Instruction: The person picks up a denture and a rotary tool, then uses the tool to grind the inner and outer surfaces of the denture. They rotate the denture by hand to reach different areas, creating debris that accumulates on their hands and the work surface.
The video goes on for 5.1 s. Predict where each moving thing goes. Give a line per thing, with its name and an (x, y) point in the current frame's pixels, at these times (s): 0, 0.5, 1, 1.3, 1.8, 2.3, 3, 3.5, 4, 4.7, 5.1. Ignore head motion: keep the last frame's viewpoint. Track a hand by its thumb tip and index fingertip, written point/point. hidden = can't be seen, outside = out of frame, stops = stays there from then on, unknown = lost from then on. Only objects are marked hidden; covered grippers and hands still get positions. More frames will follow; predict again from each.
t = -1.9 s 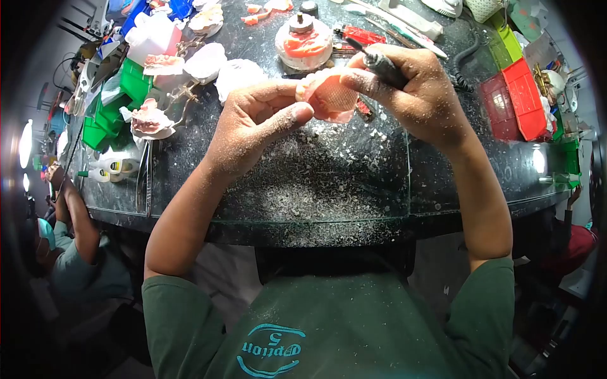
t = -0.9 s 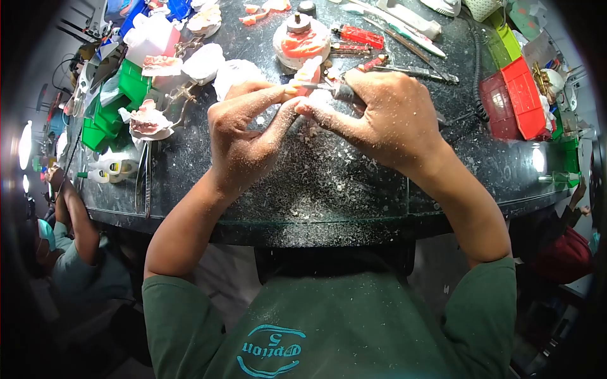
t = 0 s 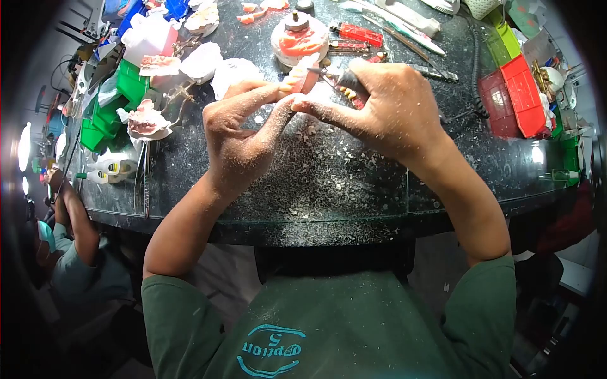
pink denture: (301, 76) (303, 78) (304, 79) (300, 77) (302, 71) (316, 93) (292, 75) (293, 73) (293, 73) (302, 73) (310, 90)
black corded rotary tool: (351, 81) (356, 81) (352, 86) (346, 93) (353, 79) (374, 81) (343, 90) (344, 91) (346, 86) (367, 69) (360, 86)
left hand: (291, 105)/(291, 90) (290, 106)/(293, 86) (288, 105)/(298, 86) (289, 105)/(296, 86) (290, 101)/(293, 82) (307, 115)/(305, 92) (285, 100)/(281, 79) (283, 101)/(282, 82) (281, 101)/(283, 82) (295, 102)/(289, 79) (307, 106)/(306, 82)
right hand: (302, 116)/(349, 94) (306, 118)/(354, 88) (306, 121)/(352, 92) (304, 121)/(348, 95) (312, 104)/(350, 84) (344, 87)/(337, 64) (298, 116)/(339, 91) (299, 118)/(341, 95) (298, 117)/(341, 89) (319, 92)/(340, 77) (335, 98)/(332, 83)

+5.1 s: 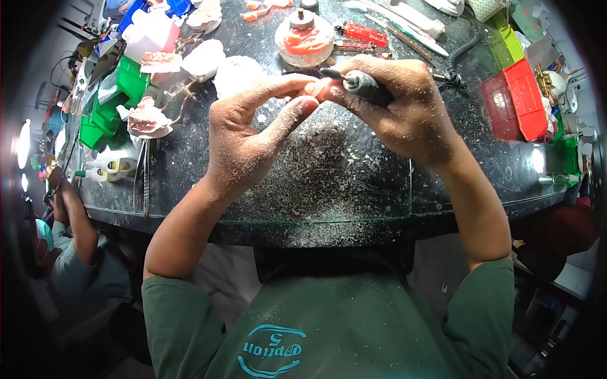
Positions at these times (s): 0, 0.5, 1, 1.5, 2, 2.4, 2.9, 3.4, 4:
pink denture: (316, 90) (298, 82) (295, 84) (297, 86) (295, 86) (295, 85) (298, 83) (305, 91) (277, 86)
black corded rotary tool: (367, 87) (349, 93) (357, 85) (357, 91) (350, 98) (348, 100) (352, 85) (372, 105) (357, 99)
left hand: (313, 106)/(311, 82) (299, 101)/(293, 81) (291, 101)/(295, 81) (296, 98)/(303, 80) (294, 102)/(295, 84) (296, 103)/(294, 84) (296, 101)/(295, 80) (322, 121)/(303, 49) (307, 109)/(271, 34)
right hand: (341, 99)/(339, 83) (308, 119)/(354, 99) (311, 118)/(359, 97) (313, 121)/(359, 95) (309, 122)/(355, 100) (309, 120)/(356, 102) (313, 114)/(353, 89) (341, 115)/(331, 88) (322, 123)/(360, 100)

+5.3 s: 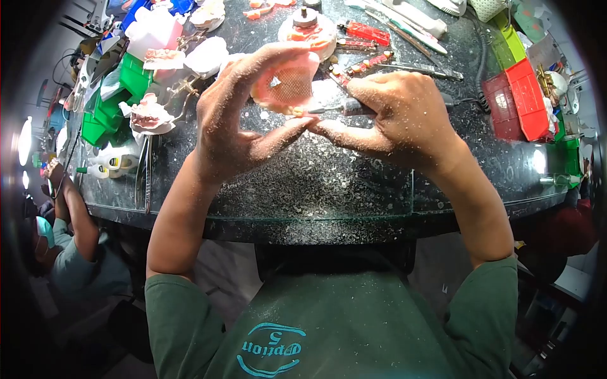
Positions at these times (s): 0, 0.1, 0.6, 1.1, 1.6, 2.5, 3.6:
pink denture: (286, 85) (287, 86) (294, 96) (290, 90) (286, 83) (293, 87) (288, 80)
black corded rotary tool: (355, 107) (357, 99) (357, 98) (356, 108) (355, 98) (376, 72) (362, 75)
left hand: (306, 120)/(288, 44) (307, 119)/(290, 46) (310, 125)/(307, 60) (308, 121)/(290, 49) (312, 117)/(277, 28) (308, 122)/(293, 39) (310, 113)/(273, 37)
right hand: (325, 134)/(367, 109) (327, 132)/(365, 103) (328, 137)/(359, 100) (332, 134)/(354, 96) (327, 125)/(359, 101) (338, 91)/(367, 75) (322, 112)/(366, 87)

